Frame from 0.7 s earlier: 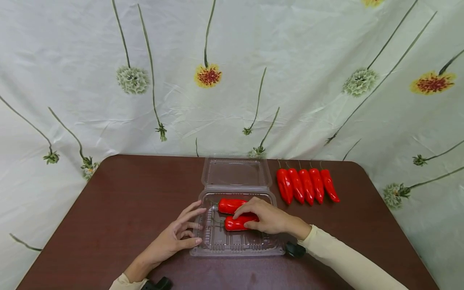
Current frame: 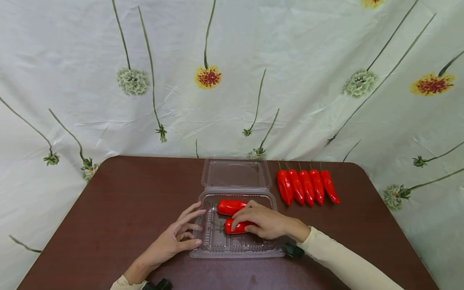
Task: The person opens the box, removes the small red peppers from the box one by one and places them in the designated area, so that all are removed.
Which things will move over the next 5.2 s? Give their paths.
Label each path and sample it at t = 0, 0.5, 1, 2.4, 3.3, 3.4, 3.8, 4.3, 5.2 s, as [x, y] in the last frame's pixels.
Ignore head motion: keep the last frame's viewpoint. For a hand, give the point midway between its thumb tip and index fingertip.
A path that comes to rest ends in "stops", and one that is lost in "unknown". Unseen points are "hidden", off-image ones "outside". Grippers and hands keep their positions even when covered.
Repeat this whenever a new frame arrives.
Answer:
red pepper: [244, 226] [245, 228] [245, 228] [248, 212] [262, 200] [264, 197] [275, 190] [297, 178] [329, 171]
right hand: [229, 229] [230, 232] [230, 232] [233, 207] [250, 194] [252, 192] [263, 184] [284, 170] [316, 163]

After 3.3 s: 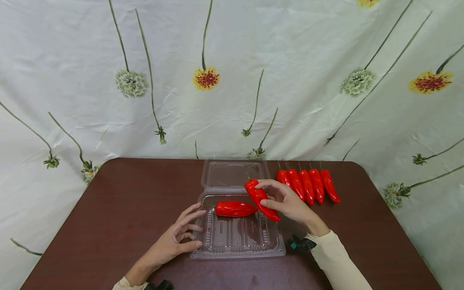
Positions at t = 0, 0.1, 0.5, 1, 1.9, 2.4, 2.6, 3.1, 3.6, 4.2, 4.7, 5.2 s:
red pepper: [261, 200] [263, 197] [274, 190] [296, 178] [328, 170] [337, 172] [341, 173] [344, 177] [344, 180] [343, 185] stops
right hand: [249, 194] [251, 193] [262, 184] [283, 170] [315, 162] [325, 163] [328, 163] [332, 166] [331, 171] [331, 177] stops

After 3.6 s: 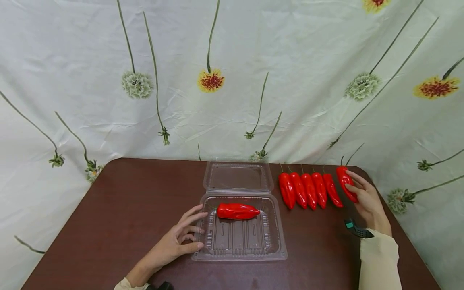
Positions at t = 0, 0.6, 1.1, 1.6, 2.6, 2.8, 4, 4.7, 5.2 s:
right hand: [335, 175] [334, 181] [332, 182] [331, 182] [332, 183] [333, 183] [338, 178] [313, 170] [279, 172]

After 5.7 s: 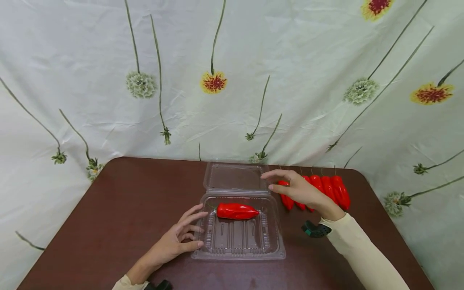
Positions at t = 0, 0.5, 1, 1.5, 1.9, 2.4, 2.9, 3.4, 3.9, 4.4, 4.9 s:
red pepper: [237, 212] [237, 212] [237, 212] [237, 212] [235, 220] [235, 222] [234, 226] [233, 225] [238, 217] [250, 209] [266, 199]
right hand: [255, 183] [233, 200] [221, 210] [224, 214] [226, 221] [227, 228] [223, 233] [222, 230] [226, 221] [238, 211] [251, 198]

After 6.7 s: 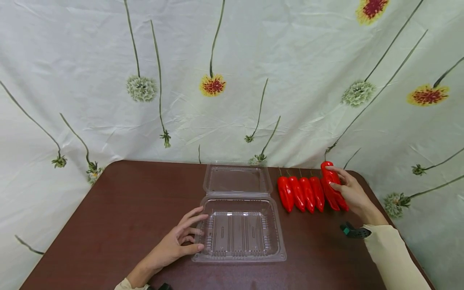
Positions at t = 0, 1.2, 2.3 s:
red pepper: [333, 184] [352, 190] [351, 191]
right hand: [317, 174] [341, 186] [339, 186]

